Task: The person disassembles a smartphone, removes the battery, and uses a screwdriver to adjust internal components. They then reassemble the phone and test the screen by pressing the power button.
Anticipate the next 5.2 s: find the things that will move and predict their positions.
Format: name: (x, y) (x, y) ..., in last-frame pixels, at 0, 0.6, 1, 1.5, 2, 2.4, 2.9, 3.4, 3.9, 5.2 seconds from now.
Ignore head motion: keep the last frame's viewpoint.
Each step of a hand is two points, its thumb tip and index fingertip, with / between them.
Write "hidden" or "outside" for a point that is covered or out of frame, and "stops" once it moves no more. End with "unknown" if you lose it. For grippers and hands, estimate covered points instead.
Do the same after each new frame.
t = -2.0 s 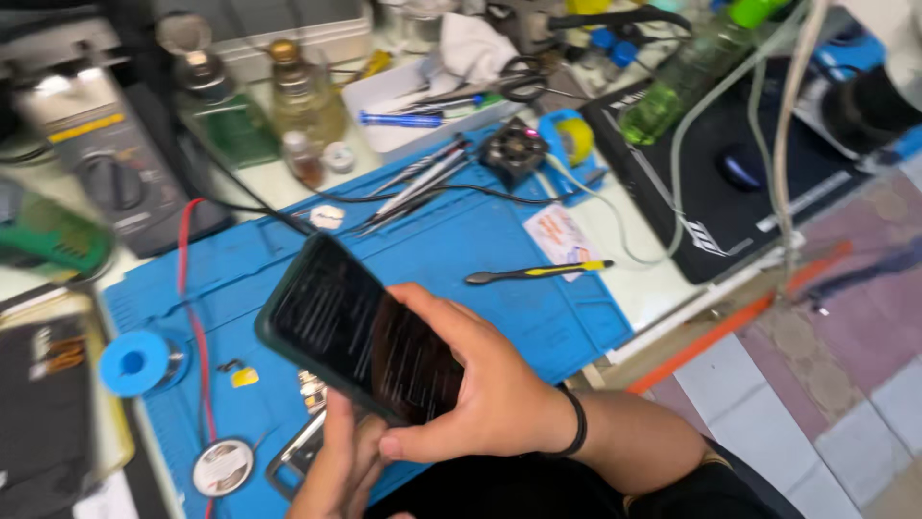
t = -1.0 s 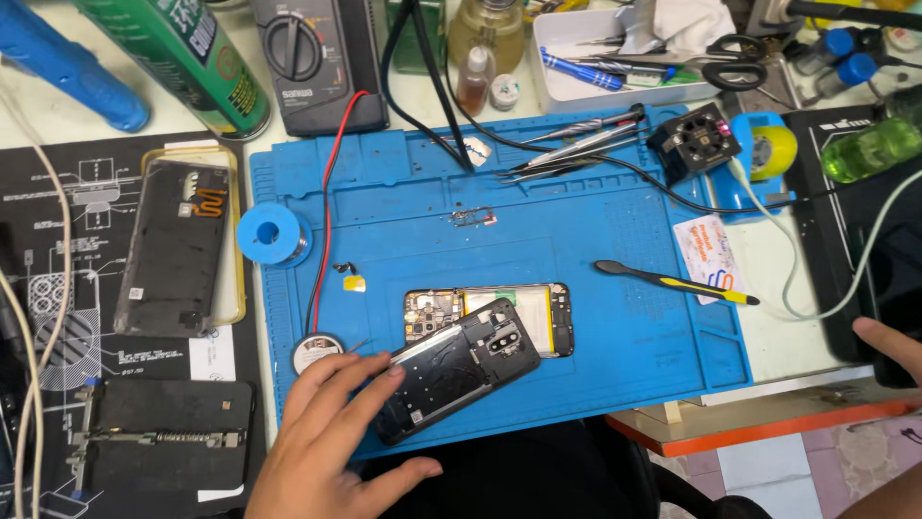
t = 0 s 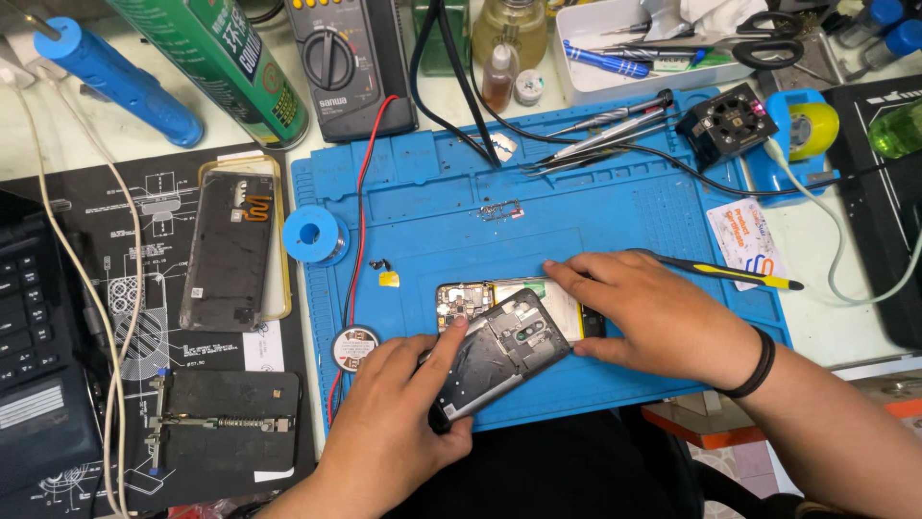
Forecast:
black phone back frame: (497, 356) (367, 350) (358, 363) (412, 362) (472, 337) (485, 330) (510, 325) (519, 333) (520, 336) (495, 373)
Oppo phone body with screen and battery: (521, 306) (518, 312) (525, 325) (567, 279) (559, 287) (543, 305) (543, 326) (543, 338) (544, 341) (546, 357)
left hand: (463, 423)/(461, 321) (371, 406)/(372, 313) (397, 421)/(400, 330) (434, 428)/(429, 331) (491, 412)/(482, 307) (508, 413)/(490, 296) (540, 414)/(497, 300) (547, 416)/(510, 306) (553, 424)/(517, 306) (535, 478)/(478, 348)
right hand: (583, 354)/(538, 267) (554, 345)/(521, 259) (545, 335)/(538, 309) (614, 276)/(588, 272) (604, 301)/(583, 283) (581, 331)/(570, 305) (567, 356)/(552, 297) (556, 385)/(546, 309) (559, 392)/(544, 315) (604, 389)/(572, 333)

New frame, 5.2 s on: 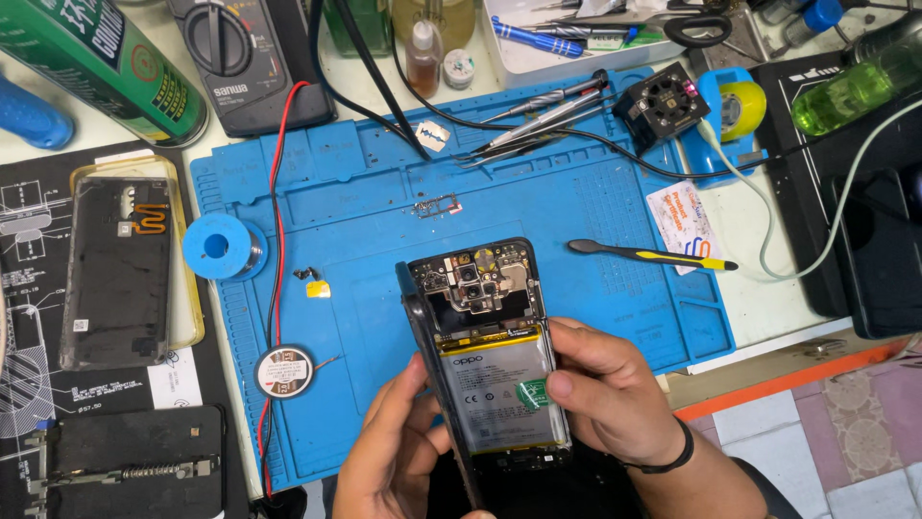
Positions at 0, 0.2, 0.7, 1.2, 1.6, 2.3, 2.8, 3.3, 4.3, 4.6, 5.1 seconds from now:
black phone back frame: (436, 382) (433, 369) (421, 336) (405, 311) (402, 322) stops
Oppo phone body with screen and battery: (493, 358) (487, 344) (583, 282) (554, 341) (557, 314) (565, 324) (551, 343) stops
black-handled soldering iron: outside outside outside outside outside (787, 49) (781, 123) (700, 315) (684, 361) (681, 361) (686, 367)
left hand: (485, 488)/(421, 353) (481, 472)/(415, 343) (429, 404)/(413, 326) (467, 379)/(442, 324) (539, 353)/(544, 325) (532, 384)/(544, 358) (511, 407)/(532, 373) (514, 398)/(526, 375) (519, 399)/(526, 378) stops
right hand: (554, 384)/(519, 327) (528, 383)/(514, 310) (619, 321)/(626, 282) (591, 339)/(570, 321) (626, 278)/(608, 241) unknown

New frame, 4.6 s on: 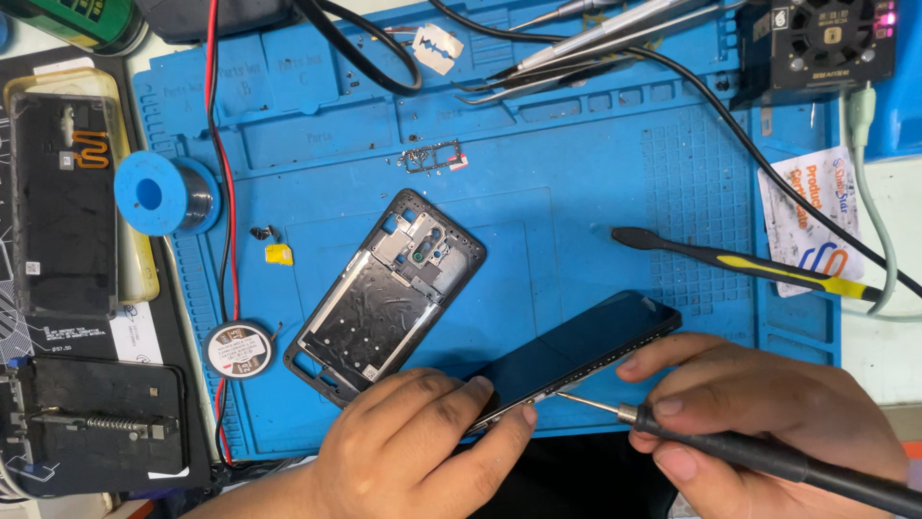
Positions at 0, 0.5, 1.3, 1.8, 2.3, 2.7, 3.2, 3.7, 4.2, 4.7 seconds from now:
Oppo phone body with screen and battery: (559, 360) (559, 360) (562, 360) (562, 359) (561, 357) (564, 358) (565, 356) (562, 356) (567, 345) (577, 351)
black-handled soldering iron: (756, 453) (762, 458) (725, 471) (721, 472) (715, 472) (726, 467) (729, 464) (770, 456) outside outside
left hand: (519, 424)/(525, 409) (519, 423)/(523, 413) (522, 425)/(524, 412) (520, 430)/(527, 413) (519, 426)/(527, 411) (511, 426)/(517, 414) (510, 427)/(524, 409) (519, 425)/(518, 409) (529, 395)/(521, 371) (546, 406)/(535, 374)
right hand: (660, 431)/(673, 397) (657, 435)/(675, 397) (623, 437)/(648, 416) (619, 435)/(645, 416) (620, 432)/(641, 415) (636, 432)/(659, 412) (641, 433)/(665, 408) (656, 421)/(681, 392) outside outside

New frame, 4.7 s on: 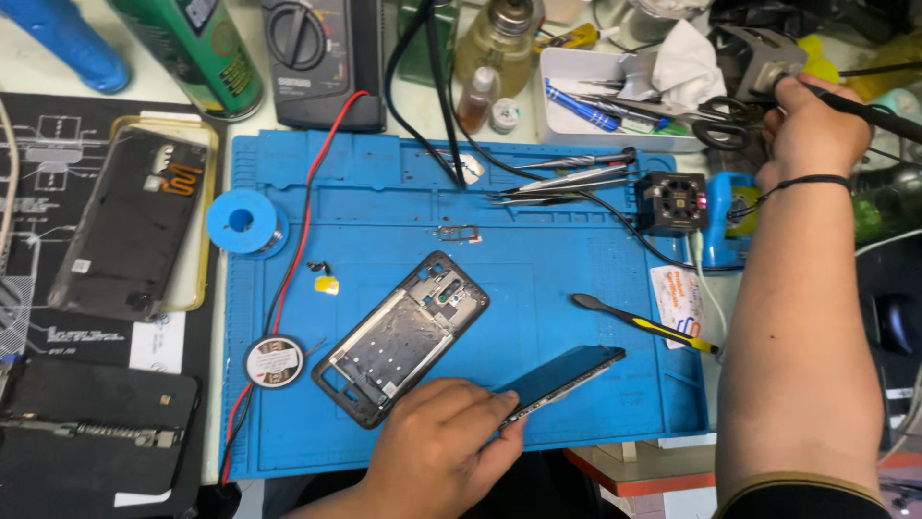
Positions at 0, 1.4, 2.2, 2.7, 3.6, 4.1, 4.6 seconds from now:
black phone back frame: (401, 339) (416, 328) (427, 319) (428, 386) (465, 386) (472, 387) (463, 376)
Oppo phone body with screen and battery: (545, 386) (608, 394) (636, 363) (543, 362) (493, 384) (487, 393) (472, 377)
black-handled soldering iron: (843, 104) (816, 92) stops
left hand: (520, 432)/(514, 404) (433, 386)/(402, 273) (420, 391)/(386, 275) (431, 440)/(433, 344) (481, 456)/(453, 348) (487, 467)/(478, 366) (480, 459)/(464, 345)
right hand: (786, 69)/(808, 61) (619, 422)/(614, 386) (650, 394)/(625, 350) (580, 383)/(555, 351) (512, 426)/(502, 368) (503, 439)/(493, 367) (493, 416)/(480, 356)

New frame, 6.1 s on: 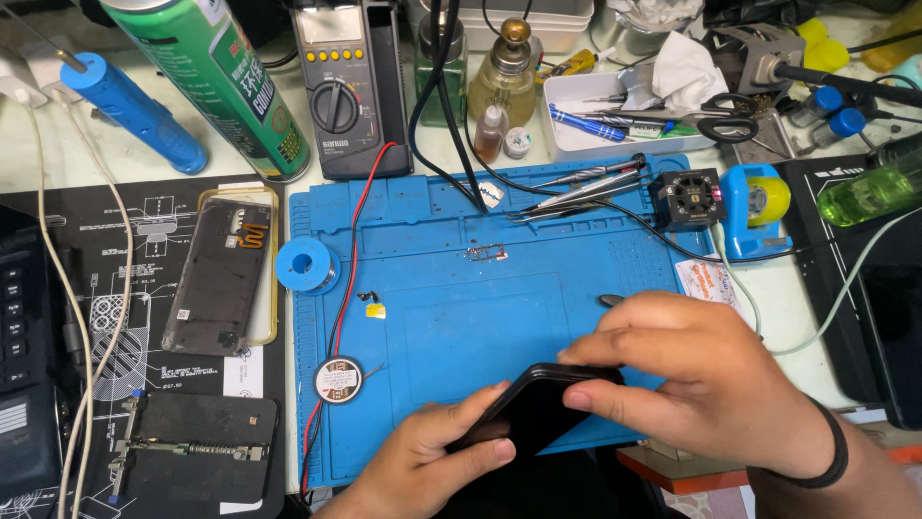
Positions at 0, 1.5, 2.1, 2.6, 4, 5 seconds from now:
Oppo phone body with screen and battery: (530, 415) (484, 379) (458, 366) (458, 350) (562, 403) (499, 383)
left hand: (502, 452)/(515, 382) (469, 405)/(473, 329) (452, 389)/(441, 317) (456, 373)/(438, 299) (520, 434)/(532, 388) (495, 389)/(492, 344)
right hand: (584, 406)/(576, 357) (501, 389)/(553, 388) (478, 414)/(539, 417) (487, 420)/(545, 426) (592, 355)/(577, 338) (563, 401)/(582, 383)

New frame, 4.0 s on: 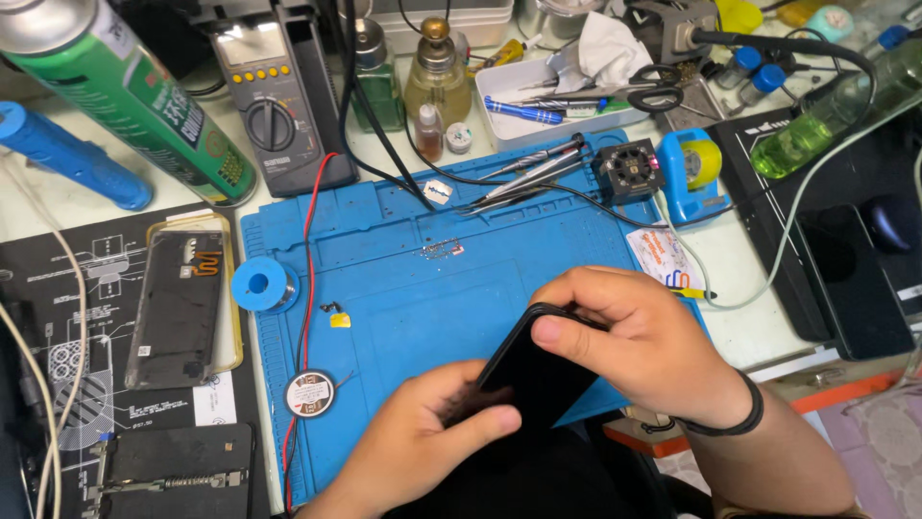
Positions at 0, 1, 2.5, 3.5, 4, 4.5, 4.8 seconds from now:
Oppo phone body with screen and battery: (530, 382) (471, 374) (459, 358) (419, 342) (435, 347) (441, 350) (444, 351)
left hand: (495, 419)/(503, 374) (466, 379)/(460, 337) (463, 370)/(427, 295) (426, 349)/(388, 282) (442, 355)/(408, 286) (450, 359)/(416, 288) (453, 361)/(418, 289)
right hand: (549, 331)/(535, 317) (531, 380)/(548, 361) (475, 390)/(536, 398) (490, 427)/(498, 369) (499, 437)/(505, 364) stops

